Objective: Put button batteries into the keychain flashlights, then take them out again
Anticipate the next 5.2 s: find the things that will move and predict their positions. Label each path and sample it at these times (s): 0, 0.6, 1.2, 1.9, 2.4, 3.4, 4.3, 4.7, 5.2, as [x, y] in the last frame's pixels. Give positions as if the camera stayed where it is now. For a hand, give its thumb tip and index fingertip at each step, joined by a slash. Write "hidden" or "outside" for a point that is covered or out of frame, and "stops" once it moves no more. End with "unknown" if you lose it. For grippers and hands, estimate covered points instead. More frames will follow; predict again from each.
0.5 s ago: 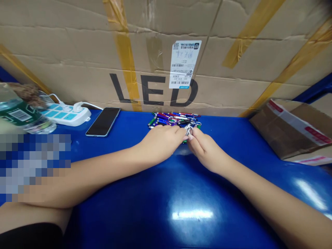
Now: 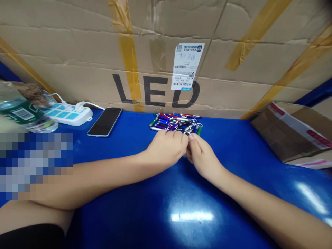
silver keychain flashlight: hidden hidden [186, 134] [166, 155] [176, 155] [180, 163] [182, 163] hidden hidden
silver carabiner clip: [187, 135] [189, 138] [190, 134] [197, 150] [202, 154] [199, 153] [200, 152] [198, 153] [200, 149]
left hand: [184, 142]/[178, 144] [187, 142]/[177, 143] [188, 135]/[184, 145] [173, 149]/[174, 151] [179, 159]/[185, 158] [180, 165]/[184, 163] [183, 166]/[187, 164] [193, 153]/[194, 151] [199, 148]/[195, 147]
right hand: [189, 135]/[190, 147] [188, 142]/[189, 146] [188, 140]/[191, 145] [196, 152]/[202, 161] [203, 154]/[209, 162] [200, 153]/[200, 155] [202, 154]/[199, 153] [203, 155]/[202, 157] [201, 150]/[204, 155]

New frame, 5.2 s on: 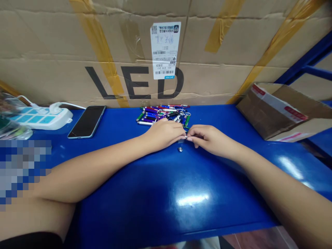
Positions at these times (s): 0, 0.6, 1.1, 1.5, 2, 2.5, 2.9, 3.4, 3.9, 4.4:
silver keychain flashlight: hidden hidden hidden [149, 142] [145, 150] [154, 151] [151, 153] [154, 151] [162, 141] [143, 147]
button battery: hidden hidden hidden hidden [148, 139] [148, 139] [150, 139] [156, 144] [164, 150] [164, 150]
left hand: [186, 137]/[183, 137] [183, 150]/[180, 145] [172, 139]/[173, 138] [139, 137]/[138, 136] [142, 137]/[142, 139] [139, 145]/[136, 142] [147, 142]/[148, 142] [151, 149]/[155, 145] [156, 151]/[153, 145] [139, 147]/[138, 146]
right hand: [187, 138]/[191, 144] [195, 138]/[195, 140] [193, 141]/[192, 143] [163, 150]/[159, 144] [157, 153]/[151, 152] [166, 152]/[153, 150] [163, 154]/[152, 152] [169, 152]/[157, 151] [173, 144]/[164, 141] [164, 162]/[159, 133]

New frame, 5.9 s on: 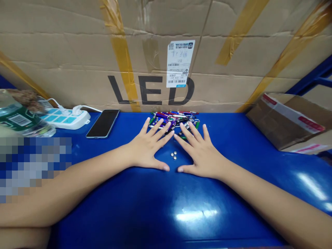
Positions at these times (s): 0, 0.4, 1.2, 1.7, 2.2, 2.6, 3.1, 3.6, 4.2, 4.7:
purple keychain flashlight: hidden hidden hidden [169, 127] [168, 125] [184, 120] [189, 139] [178, 137] [176, 141] [175, 143]
left hand: [169, 172]/[175, 132] [172, 157]/[172, 153] [172, 153]/[171, 153] [167, 135]/[166, 134] [171, 129]/[166, 130] [177, 118]/[173, 118] [189, 151]/[185, 143] [176, 141]/[183, 134] [177, 143]/[179, 137] [178, 145]/[182, 133]
right hand: [177, 169]/[174, 136] [180, 155]/[174, 153] [177, 156]/[176, 153] [180, 149]/[176, 144] [186, 144]/[181, 139] [188, 140]/[192, 120] [192, 141]/[187, 143] [183, 141]/[182, 138] [181, 148]/[184, 143] [188, 140]/[185, 136]

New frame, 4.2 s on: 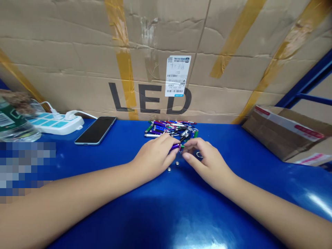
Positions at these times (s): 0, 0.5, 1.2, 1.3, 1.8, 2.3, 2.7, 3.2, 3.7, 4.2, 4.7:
purple keychain flashlight: [175, 147] [174, 149] [177, 146] [177, 146] [174, 146] [178, 151] [170, 141] [172, 145] [178, 154] [181, 155] [171, 152]
purple carabiner clip: hidden hidden [187, 146] [187, 147] [189, 150] [191, 144] [204, 155] [201, 162] hidden hidden hidden
silver flashlight end cap: hidden hidden hidden hidden hidden [188, 150] [179, 139] [182, 144] [188, 154] [187, 155] [186, 153]
left hand: [176, 149]/[179, 144] [178, 151]/[182, 138] [179, 149]/[182, 144] [179, 149]/[183, 144] [180, 147]/[183, 147] [185, 152]/[188, 150] [176, 141]/[178, 137] [178, 146]/[181, 142] [184, 158]/[185, 153] [183, 152]/[180, 159] [180, 154]/[180, 154]
right hand: [182, 154]/[184, 149] [189, 146]/[186, 141] [187, 150]/[186, 146] [187, 151]/[185, 149] [189, 152]/[186, 151] [192, 140]/[193, 151] [208, 156]/[202, 158] [207, 162]/[202, 164] [190, 155]/[191, 159] [190, 157]/[189, 162] [189, 156]/[187, 159]

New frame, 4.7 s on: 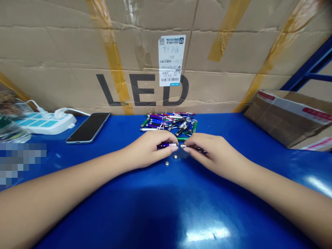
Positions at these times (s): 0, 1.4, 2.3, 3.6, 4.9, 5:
purple keychain flashlight: [167, 145] hidden hidden [148, 158] stops
green keychain flashlight: [183, 139] [183, 139] [183, 139] hidden [187, 143] [189, 142]
silver flashlight end cap: [183, 146] [182, 151] [178, 155] hidden hidden hidden
left hand: [177, 147]/[177, 147] [167, 161]/[164, 160] [147, 132]/[143, 137] [148, 158]/[148, 149] [179, 142]/[175, 139] [181, 144]/[177, 142]
right hand: [187, 149]/[185, 152] [184, 153]/[184, 157] [184, 155]/[181, 159] [165, 142]/[164, 145] [194, 137]/[192, 138] [196, 135]/[192, 138]

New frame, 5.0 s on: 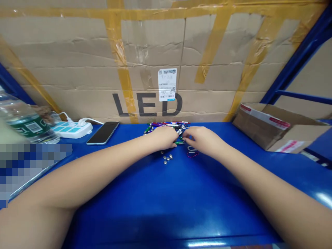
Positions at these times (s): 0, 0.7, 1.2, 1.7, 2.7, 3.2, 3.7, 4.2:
green keychain flashlight: [179, 142] [166, 140] [158, 127] [161, 131] [160, 133] [164, 132] [168, 131] [171, 131]
left hand: [175, 145]/[172, 144] [166, 143]/[167, 141] [158, 130]/[159, 127] [160, 135]/[163, 131] [160, 136]/[161, 133] [177, 138]/[172, 138] [171, 131]/[166, 131] [172, 132]/[170, 135]
right hand: [186, 138]/[184, 141] [174, 140]/[170, 137] [191, 130]/[190, 132] [187, 140]/[187, 141] [191, 132]/[191, 135] [194, 136]/[193, 139] [182, 139]/[180, 138] [182, 138]/[182, 139]

